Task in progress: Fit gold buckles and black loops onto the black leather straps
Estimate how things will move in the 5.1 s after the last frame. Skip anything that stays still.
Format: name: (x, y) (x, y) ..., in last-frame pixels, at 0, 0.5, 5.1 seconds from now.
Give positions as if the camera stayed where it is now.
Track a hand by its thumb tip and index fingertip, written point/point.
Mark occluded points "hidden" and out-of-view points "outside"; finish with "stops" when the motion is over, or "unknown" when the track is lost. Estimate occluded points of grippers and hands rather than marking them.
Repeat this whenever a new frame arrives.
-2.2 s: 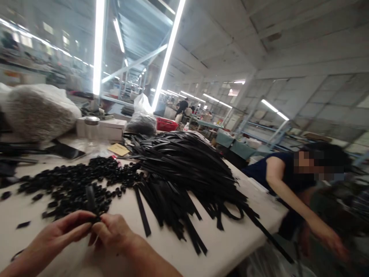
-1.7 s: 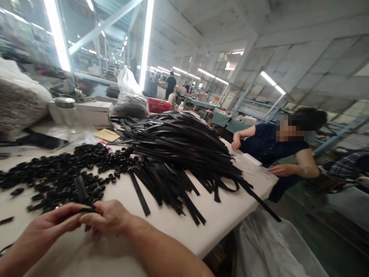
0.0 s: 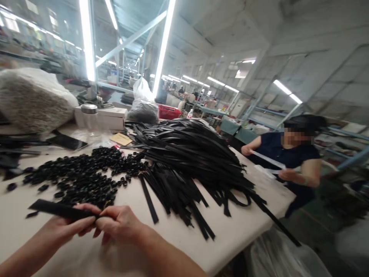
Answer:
black leather strap: (63, 211) (73, 206) hidden
left hand: (99, 217)/(99, 214) (98, 213)/(100, 206) outside
right hand: (97, 226)/(92, 228) (98, 217)/(94, 228) (105, 206)/(105, 216)

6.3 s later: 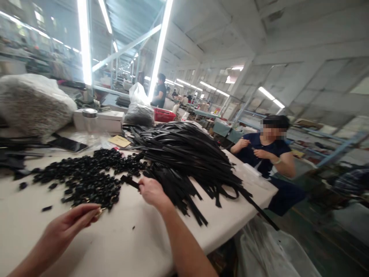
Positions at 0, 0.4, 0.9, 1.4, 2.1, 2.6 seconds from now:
black leather strap: (133, 183) (104, 205) (111, 204) (103, 208) (111, 210) (113, 208)
right hand: (143, 188)/(139, 188) (118, 200)/(114, 200) (111, 209)/(112, 205) (112, 207)/(110, 207) (106, 211)/(108, 215) (111, 207)/(113, 211)

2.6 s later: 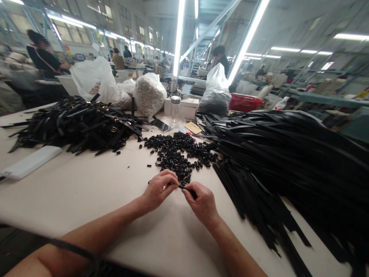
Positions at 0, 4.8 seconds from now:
black leather strap: (190, 192) (204, 198)
left hand: (178, 185)/(179, 188) (188, 194)/(188, 194)
right hand: (186, 189)/(187, 193) (182, 201)/(189, 199)

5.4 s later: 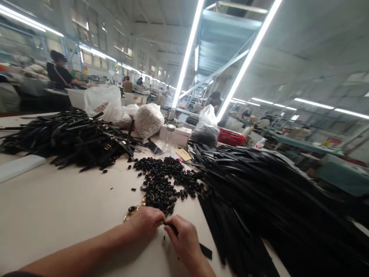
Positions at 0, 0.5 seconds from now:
black leather strap: (183, 235) (184, 222)
left hand: (161, 220)/(163, 223) (153, 190)/(156, 188)
right hand: (169, 225)/(166, 226) (176, 217)/(178, 222)

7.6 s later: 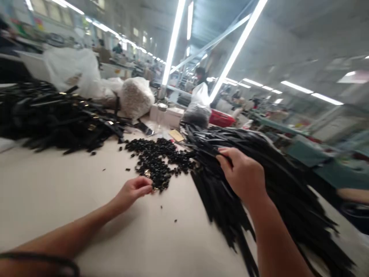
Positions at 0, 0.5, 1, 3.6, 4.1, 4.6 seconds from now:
black leather strap: (222, 155) (166, 202) (172, 203) hidden hidden (172, 196)
left hand: (151, 190)/(150, 191) (154, 188)/(150, 189) (156, 194)/(154, 192) (133, 165)/(134, 163) (122, 147)/(126, 145) (134, 151)/(138, 150)
right hand: (217, 156)/(218, 153) (161, 197)/(160, 198) (161, 199)/(161, 204) unknown

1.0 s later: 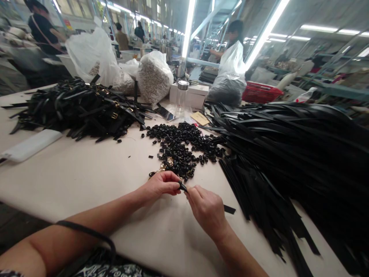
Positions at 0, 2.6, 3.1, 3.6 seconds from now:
black leather strap: (202, 198) hidden hidden (199, 188)
left hand: (182, 186)/(180, 183) (155, 154)/(157, 151) (145, 133)/(148, 131) (157, 138)/(161, 136)

